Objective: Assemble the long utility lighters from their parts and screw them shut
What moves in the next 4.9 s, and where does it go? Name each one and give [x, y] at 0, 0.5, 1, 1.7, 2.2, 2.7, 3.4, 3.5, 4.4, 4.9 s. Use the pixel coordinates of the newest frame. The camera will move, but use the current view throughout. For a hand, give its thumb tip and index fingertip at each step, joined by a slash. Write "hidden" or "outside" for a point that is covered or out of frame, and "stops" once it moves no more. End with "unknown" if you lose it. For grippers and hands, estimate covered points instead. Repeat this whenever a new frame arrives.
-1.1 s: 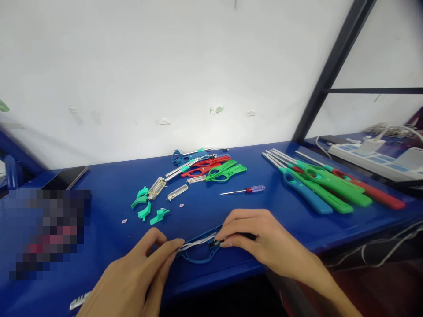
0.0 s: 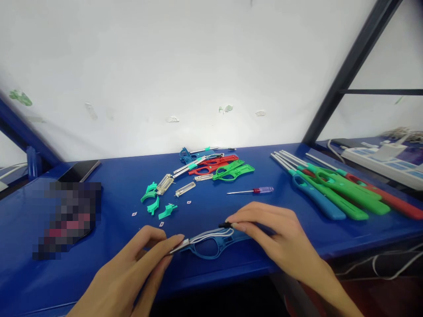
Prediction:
left hand: [170, 256]/[181, 239] [165, 258]/[177, 242] [165, 257]/[180, 243] [172, 256]/[185, 237] [171, 260]/[185, 240] [170, 256]/[185, 240] [171, 260]/[188, 241] [171, 259]/[188, 240] [173, 258]/[187, 239] [176, 248]/[181, 229]
right hand: [235, 223]/[227, 226] [230, 226]/[221, 228] [231, 235]/[219, 236] [229, 236]/[226, 238] [232, 234]/[223, 238] [233, 235]/[222, 239] [235, 237]/[222, 239] [235, 237]/[221, 239] [231, 235]/[223, 237] [228, 237]/[224, 238]

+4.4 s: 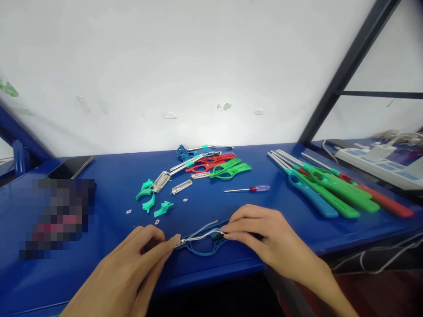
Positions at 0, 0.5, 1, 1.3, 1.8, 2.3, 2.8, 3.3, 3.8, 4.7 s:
teal plastic trigger: [163, 208] [163, 208] [163, 208] [163, 208] [169, 196] [211, 245] [212, 241] [214, 238] [217, 239] [214, 237]
left hand: [168, 256]/[182, 237] [171, 246]/[176, 227] [145, 186]/[151, 186] [153, 183]/[157, 188] [170, 200]/[168, 203] [193, 247]/[212, 249] [198, 239]/[207, 240] [203, 243]/[212, 237] [204, 241]/[213, 236] [193, 228]/[214, 231]

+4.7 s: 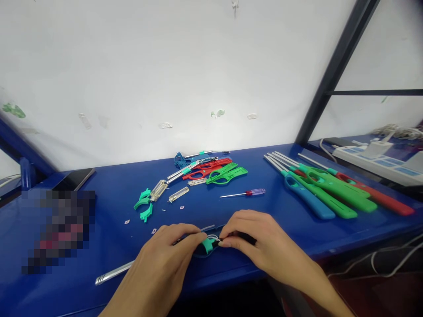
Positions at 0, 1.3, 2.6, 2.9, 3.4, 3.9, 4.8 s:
open blue lighter with metal barrel and wires: [203, 244] [203, 246] [201, 248] [198, 251] [197, 251] [197, 251] [201, 250]
left hand: [187, 237]/[209, 238] [200, 240]/[211, 240] [187, 235]/[197, 240] [184, 240]/[196, 241] [181, 244]/[197, 240] [182, 245]/[198, 241] [187, 251]/[203, 239]
right hand: [220, 241]/[220, 246] [215, 248]/[207, 237] [210, 246]/[203, 236] [207, 249]/[200, 239] [205, 250]/[200, 241] [205, 251]/[198, 240] [223, 240]/[217, 248]

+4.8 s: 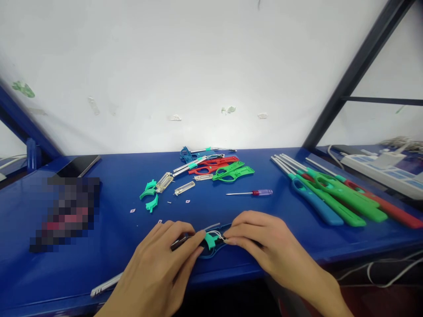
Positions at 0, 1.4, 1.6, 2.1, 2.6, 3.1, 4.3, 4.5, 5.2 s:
open blue lighter with metal barrel and wires: [207, 244] [210, 244] [210, 243] [212, 243] [214, 243] [216, 242] stops
left hand: [193, 244]/[210, 234] [203, 237]/[207, 241] [201, 237]/[208, 241] [203, 239]/[209, 243] [203, 240]/[210, 242] [201, 234]/[210, 241] [202, 236]/[210, 238] [200, 236]/[210, 239] [205, 237]/[216, 236]
right hand: [230, 236]/[223, 243] [221, 245]/[226, 242] [216, 245]/[225, 238] [223, 249]/[226, 233] [231, 247]/[231, 230] [228, 246]/[233, 236] [227, 244]/[227, 235] [227, 242]/[229, 242] [227, 238]/[226, 240]

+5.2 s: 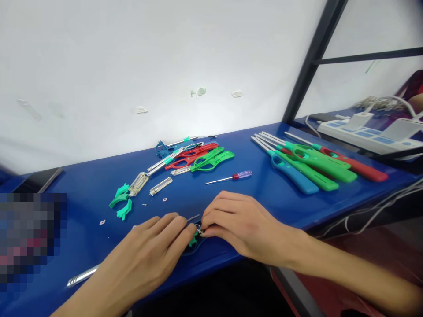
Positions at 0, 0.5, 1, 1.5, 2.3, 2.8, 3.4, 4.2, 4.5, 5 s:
left hand: [179, 237]/[193, 232] [177, 236]/[190, 234] [175, 239]/[191, 232] [177, 238]/[192, 233] [174, 240]/[189, 232] [175, 242]/[187, 239] [172, 241]/[189, 231] [177, 236]/[190, 236] [177, 240]/[190, 236] [167, 247]/[190, 220]
right hand: [202, 233]/[204, 234] [200, 230]/[208, 235] [198, 243]/[208, 240] [200, 232]/[204, 242] [200, 230]/[204, 246] [200, 229]/[209, 247] [200, 230]/[200, 232] [204, 223]/[199, 235] [203, 235]/[199, 233] [209, 239]/[198, 228]

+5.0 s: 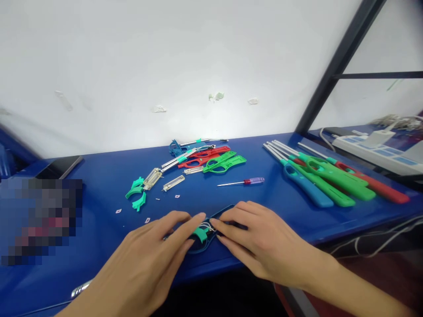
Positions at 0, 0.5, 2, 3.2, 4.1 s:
open blue lighter with metal barrel and wires: [199, 239] [188, 243] [196, 243] [206, 258] [199, 257]
teal plastic trigger: [201, 233] [198, 236] [202, 238] [208, 254] [202, 252]
left hand: [180, 240]/[203, 218] [155, 248]/[170, 238] [141, 264]/[175, 241] [192, 253]/[203, 267] [180, 251]/[194, 238]
right hand: [221, 238]/[210, 227] [198, 245]/[188, 237] [203, 230]/[193, 228] [227, 261]/[216, 239] [220, 246]/[210, 229]

